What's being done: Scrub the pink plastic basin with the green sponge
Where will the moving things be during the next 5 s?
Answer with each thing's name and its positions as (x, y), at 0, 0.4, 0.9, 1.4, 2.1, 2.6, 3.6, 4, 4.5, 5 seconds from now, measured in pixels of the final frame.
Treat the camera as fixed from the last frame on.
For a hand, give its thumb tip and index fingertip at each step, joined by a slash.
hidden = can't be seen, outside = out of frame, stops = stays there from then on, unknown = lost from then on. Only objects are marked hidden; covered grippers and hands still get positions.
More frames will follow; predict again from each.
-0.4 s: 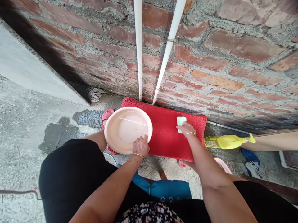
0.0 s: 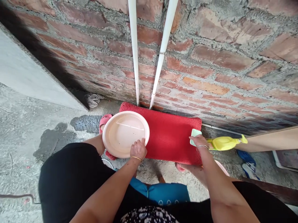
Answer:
light green sponge: (164, 122) (153, 117) (176, 119) (168, 121) (156, 125) (165, 133) (194, 156) (187, 149) (154, 140) (162, 138)
left hand: (141, 145)/(143, 140) (141, 146)/(143, 141) (142, 146)/(143, 140) (142, 145)/(143, 140) (142, 145)/(143, 140) (141, 145)/(143, 140) (144, 148)/(144, 140) (145, 150)/(144, 143) (125, 128)/(122, 124) (128, 133)/(125, 126)

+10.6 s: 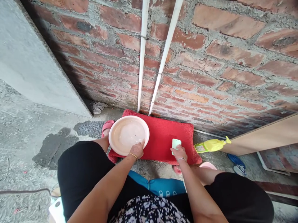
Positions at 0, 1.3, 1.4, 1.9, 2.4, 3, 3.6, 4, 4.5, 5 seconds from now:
light green sponge: (176, 146) (172, 153) (181, 155) (152, 154) (153, 153) (154, 152) (155, 149) (185, 154) (161, 145) (174, 146)
right hand: (172, 149)/(176, 149) (170, 159)/(173, 156) (176, 158)/(180, 157) (151, 163)/(153, 157) unknown

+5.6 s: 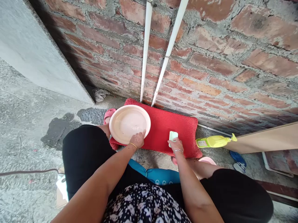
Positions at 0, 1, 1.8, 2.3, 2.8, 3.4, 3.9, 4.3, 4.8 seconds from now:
light green sponge: (173, 138) (182, 141) (172, 133) (167, 132) (167, 131) (162, 129) (176, 132) (173, 131) (160, 127)
right hand: (169, 141)/(173, 140) (177, 141)/(180, 143) (168, 136)/(172, 136) (163, 135)/(167, 134) (164, 135)/(168, 134) (158, 132)/(162, 131) (171, 135)/(175, 135) (168, 133)/(173, 134) (157, 131)/(161, 129)

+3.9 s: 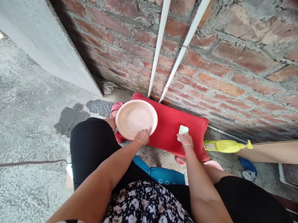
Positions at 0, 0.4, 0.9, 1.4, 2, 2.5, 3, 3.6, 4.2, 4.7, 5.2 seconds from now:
light green sponge: (183, 132) (181, 130) (167, 125) (192, 138) (171, 126) (177, 131) (168, 131) (161, 128) (188, 141) (162, 134) (184, 143)
right hand: (177, 134)/(181, 135) (175, 132)/(179, 133) (164, 129)/(167, 127) (185, 137)/(188, 139) (167, 130)/(171, 128) (172, 135)/(176, 133) (165, 137)/(168, 132) (159, 135)/(162, 129) (183, 142)/(187, 143) (159, 140)/(163, 137) (180, 143)/(183, 145)

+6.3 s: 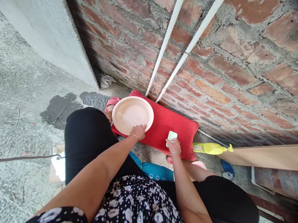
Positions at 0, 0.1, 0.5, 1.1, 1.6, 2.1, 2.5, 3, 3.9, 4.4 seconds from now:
light green sponge: (171, 138) (164, 132) (153, 127) (179, 140) (168, 137) (162, 134) (167, 137) (163, 135) (173, 140) (172, 140)
right hand: (167, 139)/(171, 140) (160, 135)/(164, 135) (148, 131)/(153, 128) (174, 139)/(179, 141) (164, 138)/(169, 138) (157, 137)/(162, 136) (162, 139)/(167, 139) (158, 137)/(163, 136) (168, 140)/(172, 142) (168, 140)/(171, 143)

